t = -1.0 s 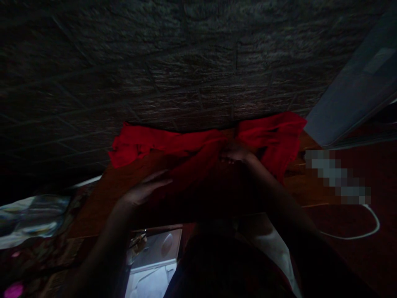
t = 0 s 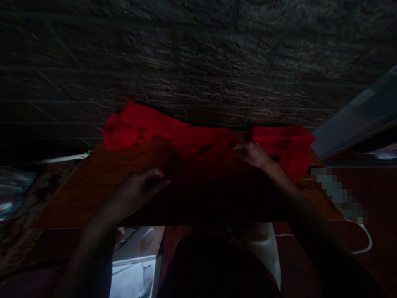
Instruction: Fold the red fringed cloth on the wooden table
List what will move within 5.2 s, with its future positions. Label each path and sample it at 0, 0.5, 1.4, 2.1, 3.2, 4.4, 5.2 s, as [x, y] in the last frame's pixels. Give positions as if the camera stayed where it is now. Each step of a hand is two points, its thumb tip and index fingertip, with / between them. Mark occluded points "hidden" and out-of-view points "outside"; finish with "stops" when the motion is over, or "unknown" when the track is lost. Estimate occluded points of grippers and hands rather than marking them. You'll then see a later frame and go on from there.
red fringed cloth: [208, 172] [210, 173] [210, 170] [214, 169] [200, 172] stops
left hand: [171, 184]/[169, 183] [208, 178]/[205, 172] [206, 181]/[208, 180] [207, 180]/[207, 174] [187, 177]/[186, 167] [199, 169]/[196, 159] [190, 175]/[191, 177]
right hand: [238, 153]/[233, 152] [229, 157]/[222, 159] [233, 160]/[225, 159] [241, 149]/[232, 145] [208, 162]/[200, 150] [221, 183]/[210, 185] [201, 184]/[199, 185]

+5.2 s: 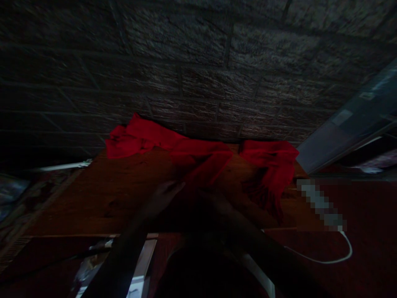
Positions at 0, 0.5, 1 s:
left hand: [187, 182]/[188, 186] [187, 183]/[188, 181] [199, 180]/[202, 178]
right hand: [196, 191]/[195, 193] [206, 183]/[201, 182] [201, 184]/[194, 185]

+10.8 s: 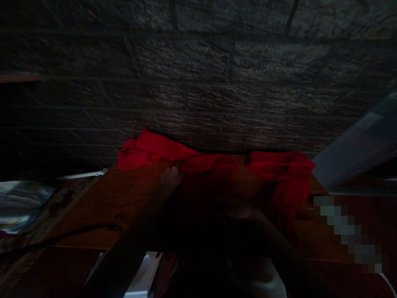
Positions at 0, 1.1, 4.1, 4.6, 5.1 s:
right hand: [212, 217]/[209, 213] [232, 174]/[233, 176] [228, 172]/[235, 160] [233, 173]/[235, 171] unknown

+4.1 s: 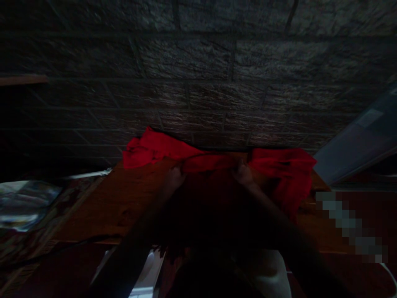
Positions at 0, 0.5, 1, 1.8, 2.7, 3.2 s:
red fringed cloth: [206, 197] [206, 197] [206, 197] [201, 195] [199, 196] [198, 194]
right hand: [231, 169]/[237, 158] [236, 170]/[238, 168] unknown

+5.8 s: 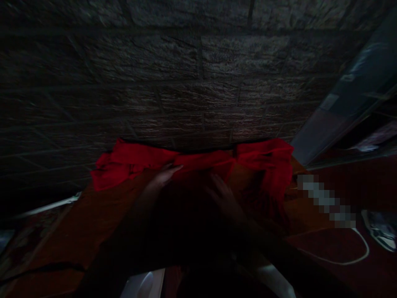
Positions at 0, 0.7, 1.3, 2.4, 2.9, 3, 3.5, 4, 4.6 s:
red fringed cloth: [195, 199] [197, 199] [201, 191] [204, 192] [197, 199] [199, 199] [200, 194] [207, 187] [207, 189]
right hand: [209, 200]/[206, 183] [219, 189]/[214, 178] [227, 158]/[230, 156] [219, 163]/[219, 155] [204, 263]/[198, 240] [194, 266]/[188, 244] [228, 186]/[219, 181] [228, 161]/[220, 153] [231, 159]/[225, 155]

